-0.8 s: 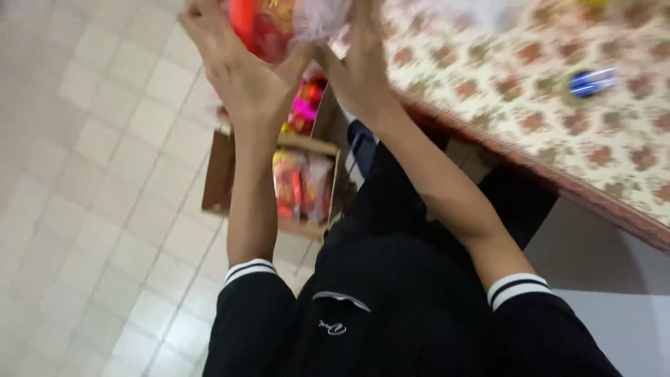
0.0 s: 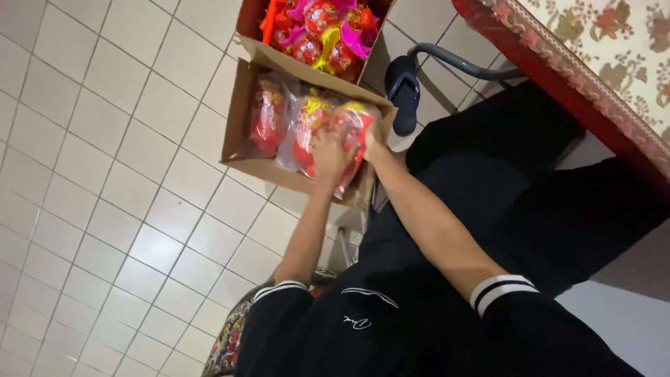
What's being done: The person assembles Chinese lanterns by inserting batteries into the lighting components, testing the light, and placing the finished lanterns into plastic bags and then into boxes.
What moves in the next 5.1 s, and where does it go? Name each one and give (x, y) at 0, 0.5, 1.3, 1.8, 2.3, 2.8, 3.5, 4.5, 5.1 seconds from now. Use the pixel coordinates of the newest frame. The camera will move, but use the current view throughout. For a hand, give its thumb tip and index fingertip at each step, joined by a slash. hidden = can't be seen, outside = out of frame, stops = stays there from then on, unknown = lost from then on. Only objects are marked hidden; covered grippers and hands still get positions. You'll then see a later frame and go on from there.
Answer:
red lantern in clear plastic bag: (349, 141) (340, 148) (346, 277) stops
red floral lantern with yellow tassel and orange handle: hidden hidden (530, 18) (456, 32) (505, 61) (529, 83) (503, 81) (513, 94) (515, 92)
left hand: (358, 146)/(345, 125) (340, 162)/(333, 147) (417, 121)/(428, 133) (409, 63)/(417, 63) (423, 89)/(390, 51) (401, 93)/(393, 90) (415, 125)/(416, 102) (435, 151)/(434, 143) (443, 142)/(436, 153)
right hand: (367, 106)/(357, 118) (335, 133)/(342, 138) (461, 73)/(489, 28) (426, 72)/(469, 29) (578, 92)/(556, 40) (593, 83)/(563, 61) (512, 106)/(522, 75) (442, 144)/(446, 133) (445, 148)/(451, 135)

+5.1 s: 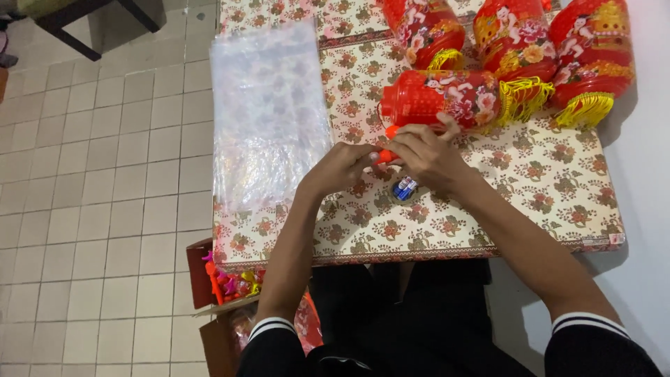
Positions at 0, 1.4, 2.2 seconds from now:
left hand: (385, 159)/(382, 169) (384, 164)/(375, 149) (388, 173)/(381, 147)

